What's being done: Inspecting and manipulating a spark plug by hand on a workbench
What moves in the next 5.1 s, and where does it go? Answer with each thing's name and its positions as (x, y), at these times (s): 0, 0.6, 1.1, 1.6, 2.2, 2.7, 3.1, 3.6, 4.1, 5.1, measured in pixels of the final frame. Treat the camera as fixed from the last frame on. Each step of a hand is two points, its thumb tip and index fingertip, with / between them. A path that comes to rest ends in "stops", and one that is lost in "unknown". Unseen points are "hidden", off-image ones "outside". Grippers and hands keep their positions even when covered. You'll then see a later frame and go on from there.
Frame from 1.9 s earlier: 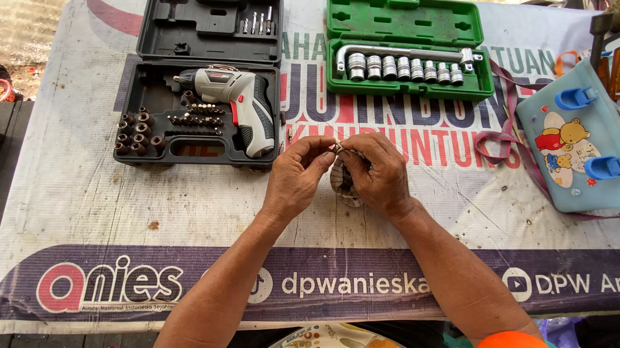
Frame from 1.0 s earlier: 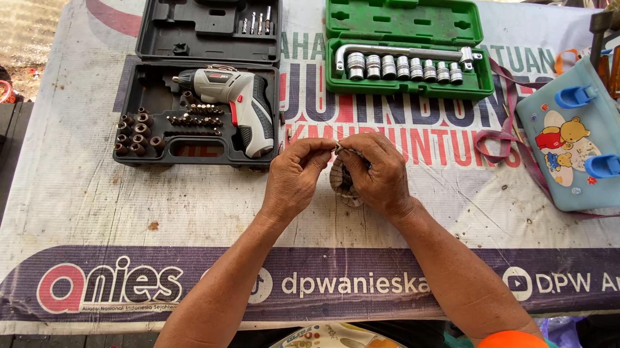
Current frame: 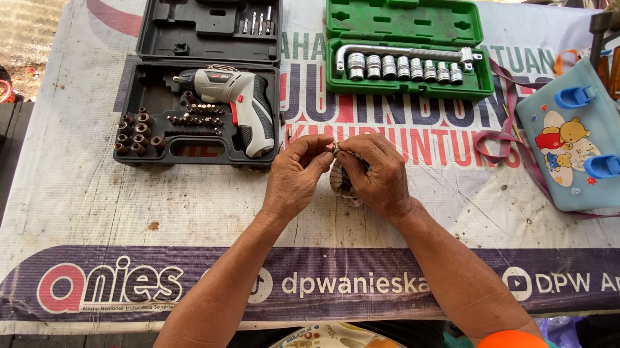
left hand: (335, 152)/(332, 140) (332, 156)/(329, 133) (326, 154)/(329, 130) (329, 155)/(331, 132) (327, 155)/(331, 130) (326, 156)/(324, 126) (327, 156)/(319, 123) (329, 158)/(321, 124) (331, 155)/(318, 122) (326, 152)/(309, 120)

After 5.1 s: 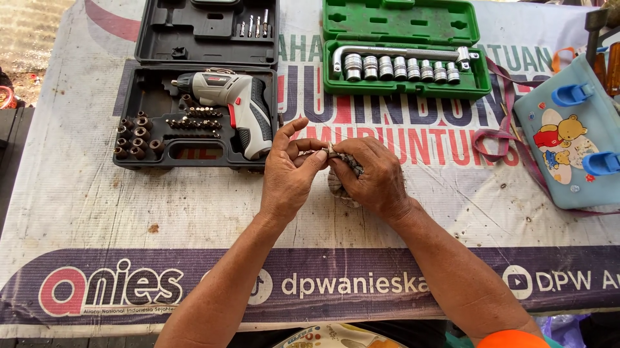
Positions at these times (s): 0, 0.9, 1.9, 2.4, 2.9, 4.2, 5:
left hand: (323, 153)/(306, 121) (324, 150)/(320, 124) (323, 149)/(328, 133) (332, 154)/(323, 127) (325, 150)/(321, 128) (329, 150)/(327, 143) (326, 152)/(313, 128)

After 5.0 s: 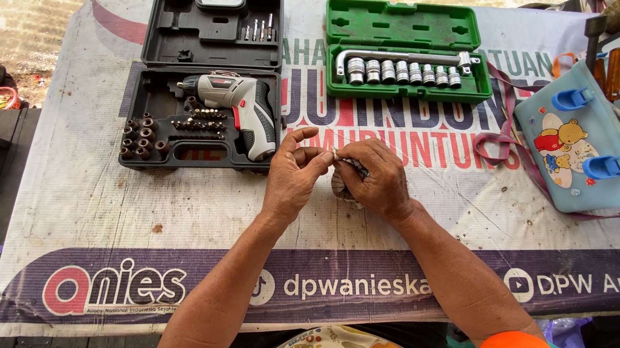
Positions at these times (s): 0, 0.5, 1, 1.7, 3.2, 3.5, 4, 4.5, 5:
dirty checked rag: (345, 183) (345, 182) (345, 182) (345, 182) (346, 184) (340, 185) (322, 191) (318, 192) (314, 190)
small metal screwdriver bit: (333, 154) (327, 152) (327, 150) (331, 154) (330, 155) (323, 151) (301, 159) (270, 155) (200, 130)
left hand: (329, 154)/(316, 130) (320, 149)/(303, 120) (323, 151)/(300, 119) (333, 161)/(313, 117) (327, 161)/(318, 122) (323, 155)/(325, 136) (298, 162)/(301, 144) (268, 157)/(267, 149) (194, 131)/(183, 113)
right hand: (338, 159)/(338, 153) (338, 154)/(337, 151) (338, 157)/(335, 153) (339, 154)/(339, 149) (337, 156)/(336, 152) (331, 152)/(329, 148) (311, 158)/(307, 155) (305, 160)/(301, 157) (303, 160)/(299, 158)

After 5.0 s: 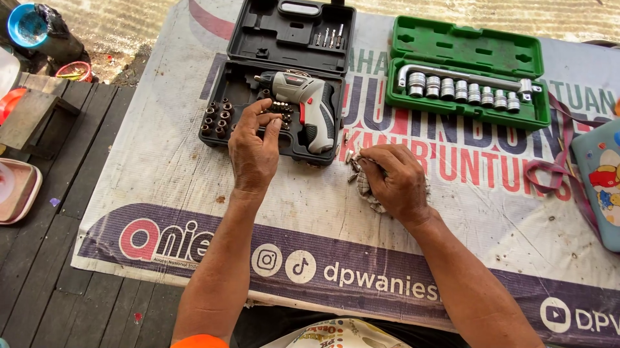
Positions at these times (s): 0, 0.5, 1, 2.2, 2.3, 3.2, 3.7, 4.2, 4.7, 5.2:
dirty checked rag: (370, 186) (369, 182) (374, 182) (399, 184) (399, 185) (403, 178) (390, 179) (388, 176) stops
small metal screwdriver bit: hidden hidden hidden (373, 165) (375, 167) (384, 154) (368, 150) (375, 153) stops
left hand: (275, 117)/(271, 100) (276, 120)/(272, 100) (283, 122)/(280, 101) (370, 171)/(380, 152) (374, 170)/(383, 149) (378, 155)/(380, 121) (362, 149)/(350, 122) (371, 157)/(357, 126) (370, 158)/(360, 127) (374, 159)/(363, 129)
right hand: (364, 157)/(361, 154) (364, 156)/(363, 152) (372, 154)/(371, 150) (396, 154)/(395, 148) (395, 155)/(394, 149) (402, 146)/(400, 142) (386, 151)/(383, 147) stops

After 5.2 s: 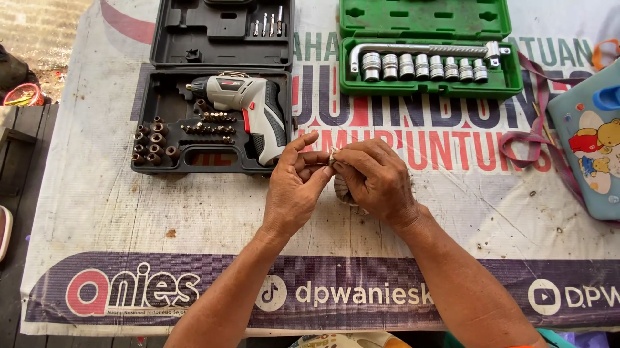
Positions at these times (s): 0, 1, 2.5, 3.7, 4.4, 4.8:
left hand: (332, 168)/(316, 134) (329, 166)/(310, 129) (339, 172)/(328, 144) (326, 169)/(320, 138) (331, 164)/(305, 136) (324, 161)/(305, 135)
right hand: (338, 158)/(337, 157) (340, 161)/(338, 157) (344, 158)/(343, 156) (347, 154)/(346, 148) (336, 165)/(333, 164) (334, 166)/(332, 164)

